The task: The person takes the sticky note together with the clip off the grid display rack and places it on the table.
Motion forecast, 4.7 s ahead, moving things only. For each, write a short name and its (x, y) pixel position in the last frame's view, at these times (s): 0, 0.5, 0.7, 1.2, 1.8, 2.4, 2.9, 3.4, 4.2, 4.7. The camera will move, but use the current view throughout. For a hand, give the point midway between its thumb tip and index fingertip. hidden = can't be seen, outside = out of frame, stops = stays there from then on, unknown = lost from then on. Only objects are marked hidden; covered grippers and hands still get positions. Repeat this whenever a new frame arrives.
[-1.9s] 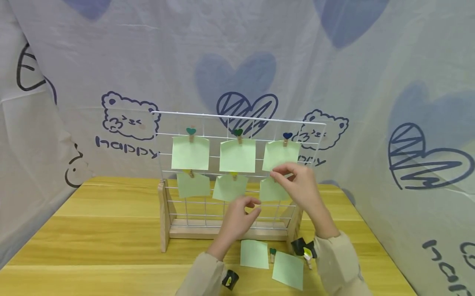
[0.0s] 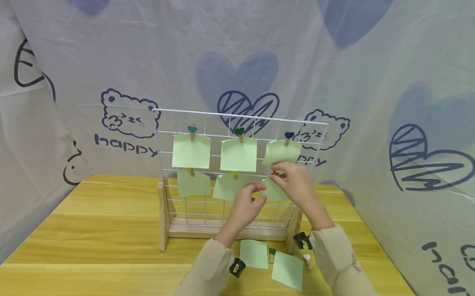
light green sticky note: (274, 191) (275, 193) (276, 193) (277, 193) (277, 193) (278, 193) (277, 194) (278, 194) (275, 198) (265, 203)
orange heart wooden clip: (275, 175) (274, 175) (275, 175) (276, 177) (276, 177) (276, 178) (277, 178) (278, 177) (281, 180) (278, 187)
left hand: (263, 190) (261, 189) (260, 190) (261, 190) (264, 192) (263, 193) (263, 194) (263, 195) (260, 199) (250, 203)
right hand: (268, 172) (267, 172) (269, 172) (270, 171) (270, 171) (271, 171) (273, 171) (277, 169) (279, 174) (275, 181)

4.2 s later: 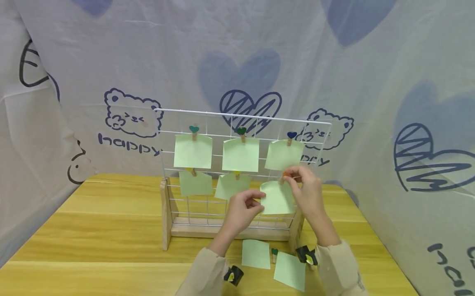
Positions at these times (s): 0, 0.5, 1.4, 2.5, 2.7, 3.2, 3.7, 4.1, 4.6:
light green sticky note: (277, 198) (267, 203) (256, 213) (238, 224) (235, 227) (230, 234) (225, 242) (223, 245) (222, 251)
orange heart wooden clip: (284, 180) (280, 187) (269, 201) (254, 220) (251, 223) (249, 228) (245, 238) (242, 243) (240, 250)
left hand: (262, 199) (252, 202) (242, 213) (225, 223) (222, 225) (218, 231) (214, 237) (213, 241) (212, 246)
right hand: (281, 174) (277, 181) (267, 194) (252, 212) (250, 215) (247, 219) (242, 228) (239, 233) (237, 240)

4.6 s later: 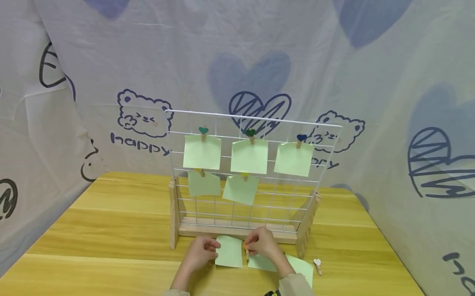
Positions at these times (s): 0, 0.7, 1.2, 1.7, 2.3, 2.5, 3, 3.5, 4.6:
left hand: (218, 246) (219, 247) (218, 245) (220, 243) (222, 233) (223, 230) (228, 222) (231, 213) (230, 195)
right hand: (244, 241) (243, 244) (243, 245) (240, 243) (243, 230) (245, 226) (247, 215) (247, 204) (247, 176)

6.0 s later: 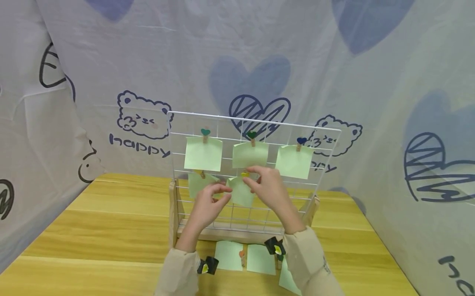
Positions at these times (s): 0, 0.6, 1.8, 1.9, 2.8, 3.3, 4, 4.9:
light green sticky note: (240, 192) (241, 193) (241, 193) (241, 193) (241, 194) (240, 195) (237, 197) (229, 203)
yellow heart wooden clip: (245, 176) (244, 176) (244, 177) (244, 177) (246, 176) (247, 176) (245, 182) (243, 192)
left hand: (230, 191) (231, 190) (229, 191) (229, 191) (228, 191) (228, 191) (224, 194) (216, 202)
right hand: (242, 173) (241, 172) (240, 173) (241, 174) (243, 172) (244, 171) (244, 178) (241, 187)

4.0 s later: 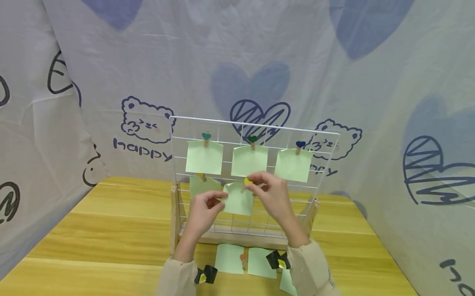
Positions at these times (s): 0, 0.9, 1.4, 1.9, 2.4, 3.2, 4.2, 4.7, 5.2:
light green sticky note: (237, 199) (230, 205) (225, 210) (218, 216) (213, 223) (205, 233) (198, 249) (196, 253) (195, 255)
yellow heart wooden clip: (246, 184) (243, 195) (241, 202) (238, 209) (234, 220) (228, 229) (219, 241) (215, 249) (214, 254)
left hand: (225, 197) (217, 204) (212, 209) (206, 215) (201, 221) (194, 230) (187, 245) (186, 248) (184, 251)
right hand: (244, 181) (242, 190) (239, 197) (236, 204) (233, 213) (226, 223) (218, 232) (214, 239) (213, 243)

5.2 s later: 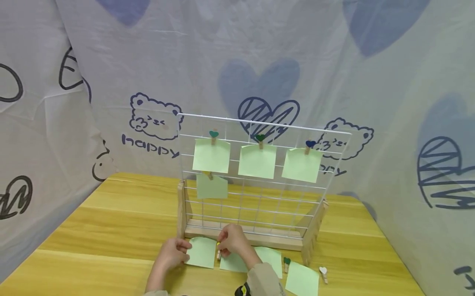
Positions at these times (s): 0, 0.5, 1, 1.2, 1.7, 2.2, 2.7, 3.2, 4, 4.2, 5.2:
left hand: (190, 248) (191, 245) (191, 243) (190, 243) (188, 242) (192, 234) (196, 226) (197, 218) (198, 201) (196, 197) (201, 192)
right hand: (218, 241) (218, 243) (218, 245) (218, 246) (217, 242) (218, 228) (218, 219) (219, 212) (220, 203) (221, 203) (221, 194)

